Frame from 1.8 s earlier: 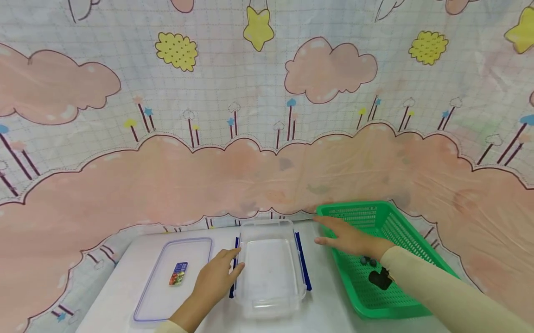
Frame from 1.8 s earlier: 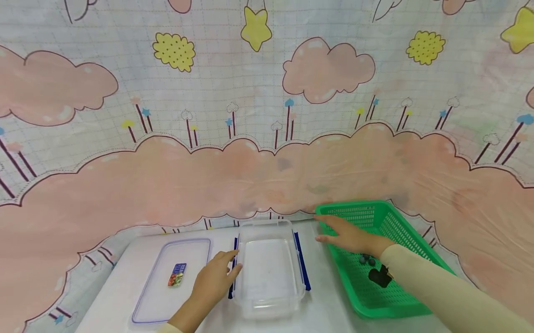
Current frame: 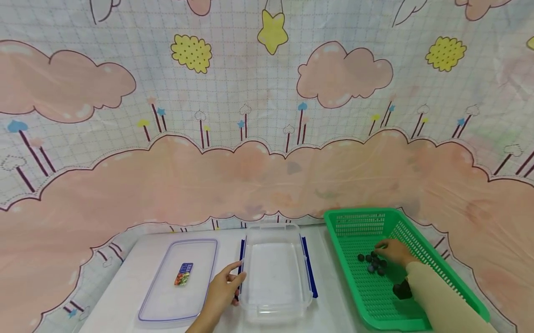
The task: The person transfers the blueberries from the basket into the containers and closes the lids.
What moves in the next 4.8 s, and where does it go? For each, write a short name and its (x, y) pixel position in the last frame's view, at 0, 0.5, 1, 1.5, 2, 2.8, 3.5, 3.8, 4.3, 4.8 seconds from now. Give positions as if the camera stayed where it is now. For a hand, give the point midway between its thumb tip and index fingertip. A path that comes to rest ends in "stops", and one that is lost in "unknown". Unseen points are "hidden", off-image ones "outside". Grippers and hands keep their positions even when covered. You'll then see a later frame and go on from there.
dark blueberry: (373, 253) (373, 253) (373, 253) (376, 250) (376, 238) (359, 238) (347, 243) (340, 243) (326, 246) (310, 247)
right hand: (369, 249) (367, 251) (368, 252) (369, 248) (361, 241) (346, 240) (341, 240) (334, 242) (321, 244) (305, 246)

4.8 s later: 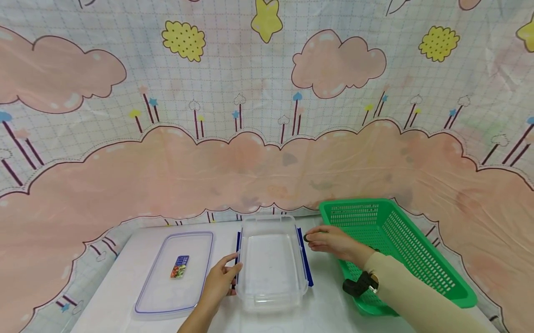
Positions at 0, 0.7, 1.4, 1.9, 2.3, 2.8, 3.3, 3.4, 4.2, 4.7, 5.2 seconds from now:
dark blueberry: (306, 238) (285, 238) (268, 245) (260, 246) (257, 247) (257, 247) (258, 246) (258, 245) (262, 231) stops
right hand: (300, 237) (280, 238) (261, 244) (253, 245) (249, 246) (250, 247) (250, 246) (250, 246) (251, 236) (318, 215) (373, 232)

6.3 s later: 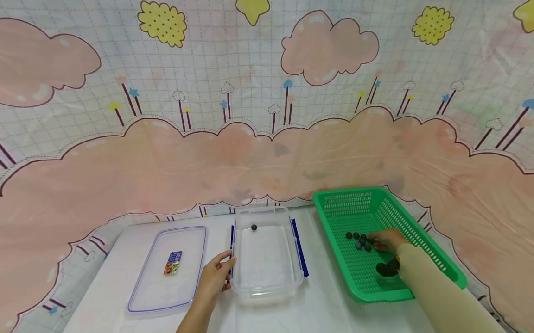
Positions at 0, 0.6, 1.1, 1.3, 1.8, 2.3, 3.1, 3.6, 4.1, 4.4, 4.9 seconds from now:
dark blueberry: (370, 240) (371, 239) (374, 237) (372, 234) (359, 229) (345, 230) (335, 231) (326, 231) (311, 227) (302, 227) (289, 230)
right hand: (367, 235) (365, 237) (367, 234) (365, 232) (352, 228) (339, 230) (327, 233) (320, 230) (306, 225) (297, 226) (286, 228)

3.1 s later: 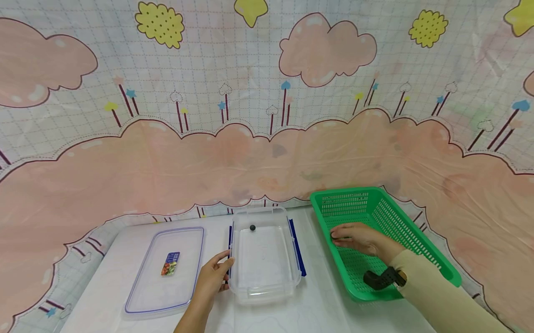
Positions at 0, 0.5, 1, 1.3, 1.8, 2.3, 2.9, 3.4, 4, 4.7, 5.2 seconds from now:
dark blueberry: (332, 232) (323, 232) (308, 228) (299, 227) (287, 230) (278, 231) (269, 225) (262, 227) (260, 234) (257, 237) (240, 250)
right hand: (324, 234) (317, 231) (304, 226) (295, 226) (283, 229) (272, 229) (261, 224) (255, 228) (253, 234) (254, 233) (272, 209)

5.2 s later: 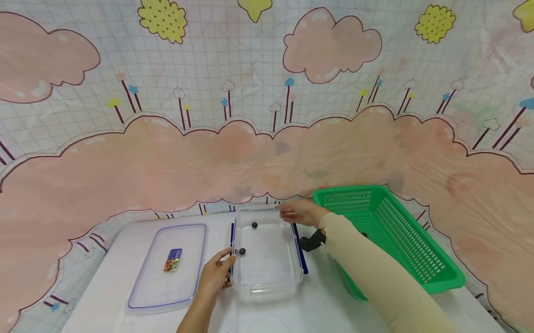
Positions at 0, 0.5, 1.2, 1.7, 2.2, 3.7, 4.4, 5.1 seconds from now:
dark blueberry: (364, 235) (364, 235) (364, 235) (364, 235) (363, 235) (361, 228) (352, 226) (340, 225)
right hand: (274, 207) (342, 197) (362, 227) (360, 230) (359, 232) (353, 226) (345, 224) (333, 223)

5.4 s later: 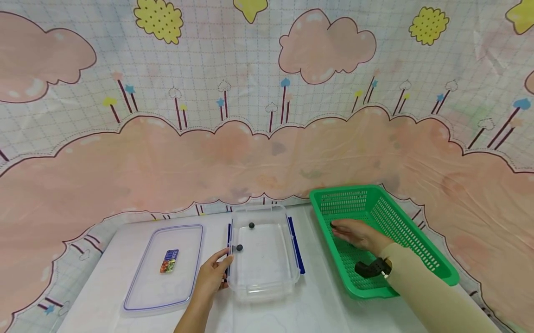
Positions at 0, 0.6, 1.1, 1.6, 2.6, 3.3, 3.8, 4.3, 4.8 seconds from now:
dark blueberry: (333, 225) (328, 224) (321, 222) (307, 222) (278, 229) (265, 227) (258, 228) (258, 232) (252, 238)
right hand: (327, 223) (321, 222) (316, 221) (302, 220) (274, 228) (259, 226) (252, 227) stops

